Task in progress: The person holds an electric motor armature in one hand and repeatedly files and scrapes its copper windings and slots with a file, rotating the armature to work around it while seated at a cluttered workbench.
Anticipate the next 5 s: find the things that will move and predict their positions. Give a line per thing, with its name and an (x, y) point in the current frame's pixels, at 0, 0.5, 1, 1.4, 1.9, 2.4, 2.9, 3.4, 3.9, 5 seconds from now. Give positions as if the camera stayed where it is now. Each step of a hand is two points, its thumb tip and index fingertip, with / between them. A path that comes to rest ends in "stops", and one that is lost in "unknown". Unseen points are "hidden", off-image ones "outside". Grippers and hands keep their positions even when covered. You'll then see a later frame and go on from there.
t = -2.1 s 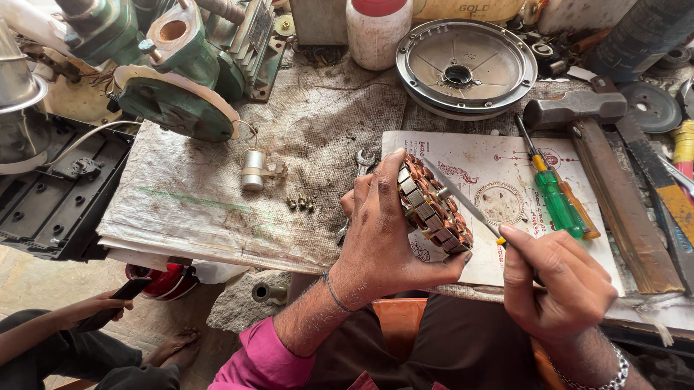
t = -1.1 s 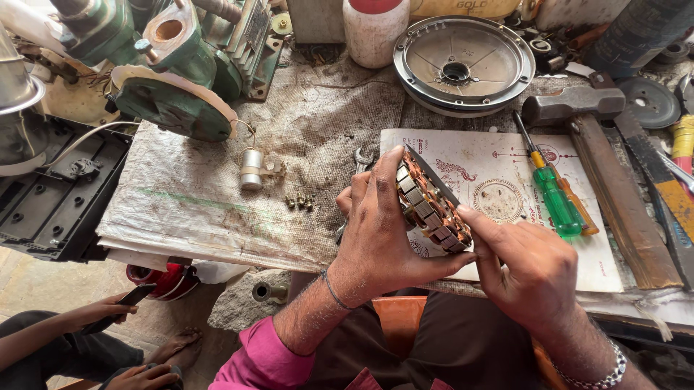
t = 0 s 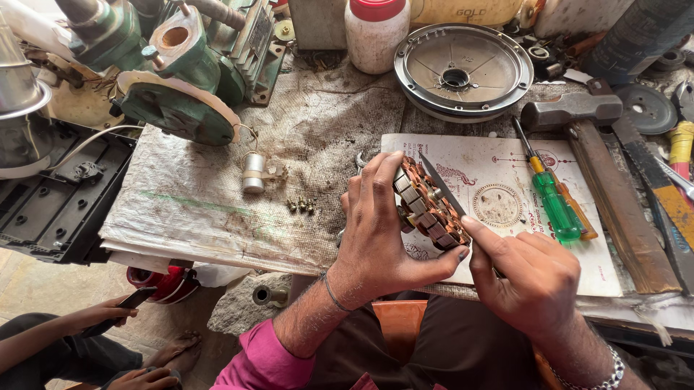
metal hand file: (457, 206) (455, 202) (461, 208) (460, 208) (476, 210) (465, 219) (459, 210) (465, 218) (468, 220) (464, 215)
left hand: (459, 251)/(397, 150) (461, 253)/(401, 153) (458, 250)/(395, 153) (463, 258)/(392, 152) (464, 253)/(392, 150) (459, 257)/(395, 151) (461, 260)/(397, 152) (469, 270)/(391, 151) (467, 260)/(398, 156) (463, 256)/(394, 153)
right hand: (483, 242)/(472, 216) (479, 242)/(471, 216) (484, 241)/(475, 216) (475, 240)/(475, 218) (487, 233)/(488, 217) (488, 247)/(478, 226) stops

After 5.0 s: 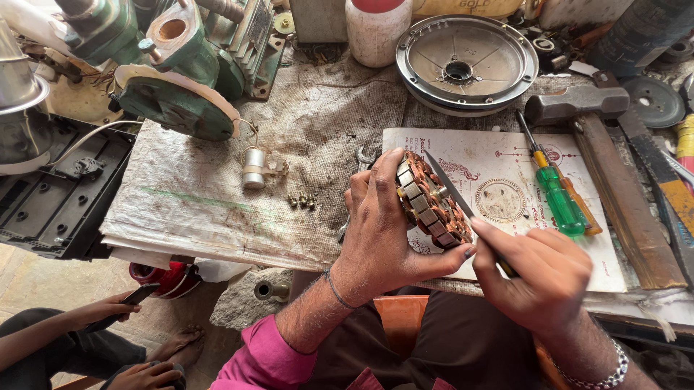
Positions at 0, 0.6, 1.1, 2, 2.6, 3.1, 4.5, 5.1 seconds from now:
metal hand file: (466, 210) (461, 201) (467, 209) (482, 208) (469, 211) (465, 209) (471, 217) (464, 210)
right hand: (485, 239)/(482, 219) (480, 234)/(479, 213) (485, 236)/(485, 219) (499, 227)/(496, 212) (494, 237)/(490, 223) (492, 239)/(483, 221) (495, 242)/(487, 228) (487, 236)/(478, 222)

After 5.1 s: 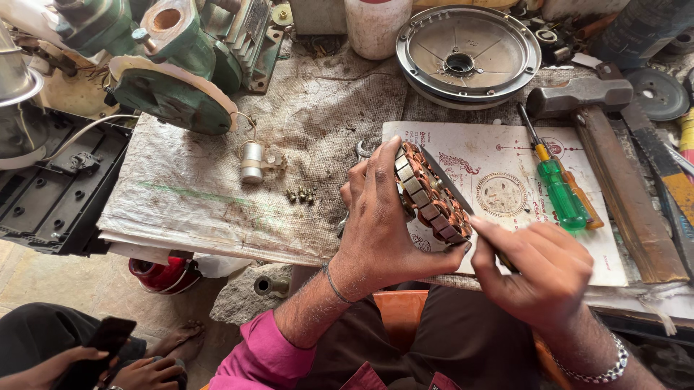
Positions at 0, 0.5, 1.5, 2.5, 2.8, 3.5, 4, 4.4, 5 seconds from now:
right hand: (487, 231)/(478, 217) (484, 231)/(480, 215) (483, 235)/(482, 219) (481, 234)/(481, 217) (478, 230)/(476, 211) (481, 227)/(479, 212) (498, 238)/(495, 223) (487, 234)/(479, 215) (483, 232)/(475, 209)

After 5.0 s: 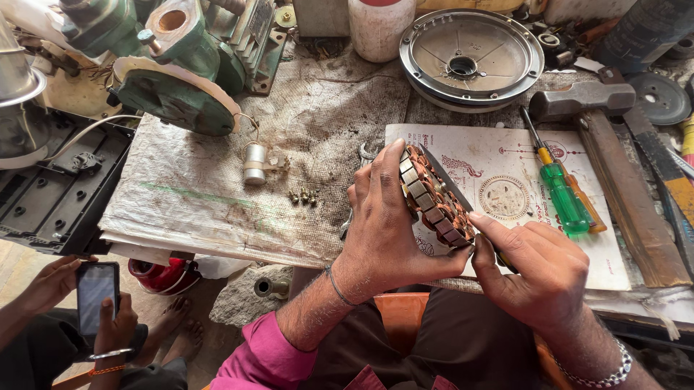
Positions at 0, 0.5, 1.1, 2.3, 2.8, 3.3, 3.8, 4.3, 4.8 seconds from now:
metal hand file: (464, 203) (465, 202) (466, 202) (464, 201) (466, 204) (467, 202) (475, 202) (478, 198) (484, 210)
left hand: (462, 254)/(395, 142) (460, 252)/(395, 140) (460, 254)/(394, 139) (460, 251)/(395, 140) (458, 249)/(394, 138) (460, 244)/(397, 137) (469, 248)/(399, 139) (475, 249)/(405, 137) (472, 255)/(405, 140)
right hand: (484, 235)/(477, 212) (488, 238)/(479, 218) (488, 238)/(480, 216) (486, 236)/(477, 214) (490, 232)/(480, 213) (487, 228)/(480, 210) (496, 231)/(489, 214) (499, 229)/(493, 213) (501, 237)/(494, 213)

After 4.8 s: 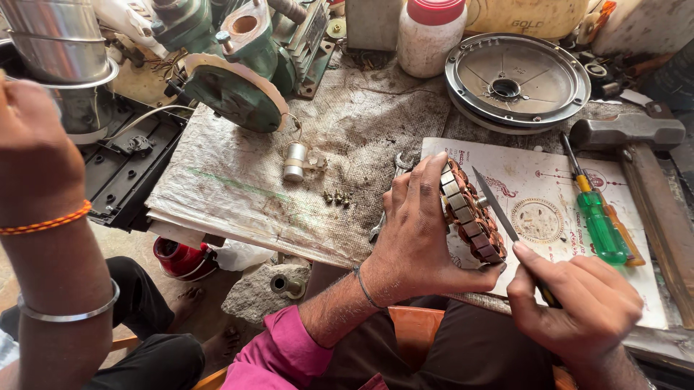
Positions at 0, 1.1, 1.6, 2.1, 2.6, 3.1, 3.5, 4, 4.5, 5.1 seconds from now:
metal hand file: (512, 232) (501, 228) (508, 240) (496, 224) (502, 235) (497, 231) (502, 233) (503, 238) (496, 225) (491, 223)
left hand: (495, 276)/(439, 154) (493, 274)/(432, 150) (491, 272)/(427, 150) (489, 272)/(435, 151) (490, 267)/(423, 151) (483, 268)/(428, 153) (496, 275)/(441, 158) (494, 270)/(435, 154) (494, 267)/(438, 153) (494, 264)/(431, 152)
right hand: (527, 261)/(522, 236) (528, 263)/(518, 243) (526, 263)/(518, 246) (518, 266)/(511, 245) (524, 262)/(515, 244) (517, 265)/(510, 244) (519, 260)/(513, 240) (521, 264)/(516, 245) (515, 263)/(509, 239) (512, 263)/(507, 239)

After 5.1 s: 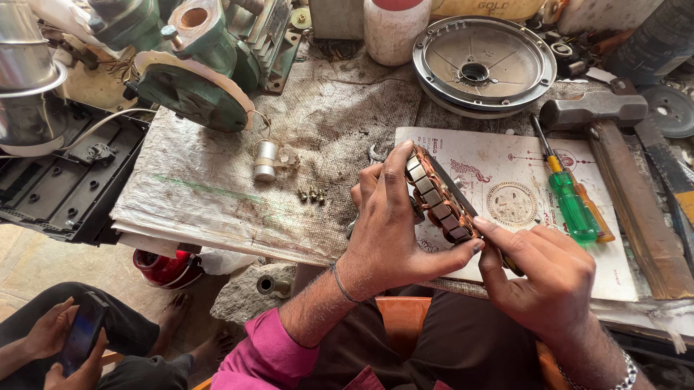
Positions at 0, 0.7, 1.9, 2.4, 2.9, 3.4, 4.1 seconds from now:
metal hand file: (470, 209) (483, 222) (469, 214) (483, 226) (468, 218) (479, 224) (479, 217)
right hand: (492, 247)/(486, 223) (501, 246)/(498, 230) (495, 247)/(490, 232) (505, 247)/(498, 231) (493, 249)/(486, 231) (504, 247)/(496, 232) (506, 243)/(496, 226)

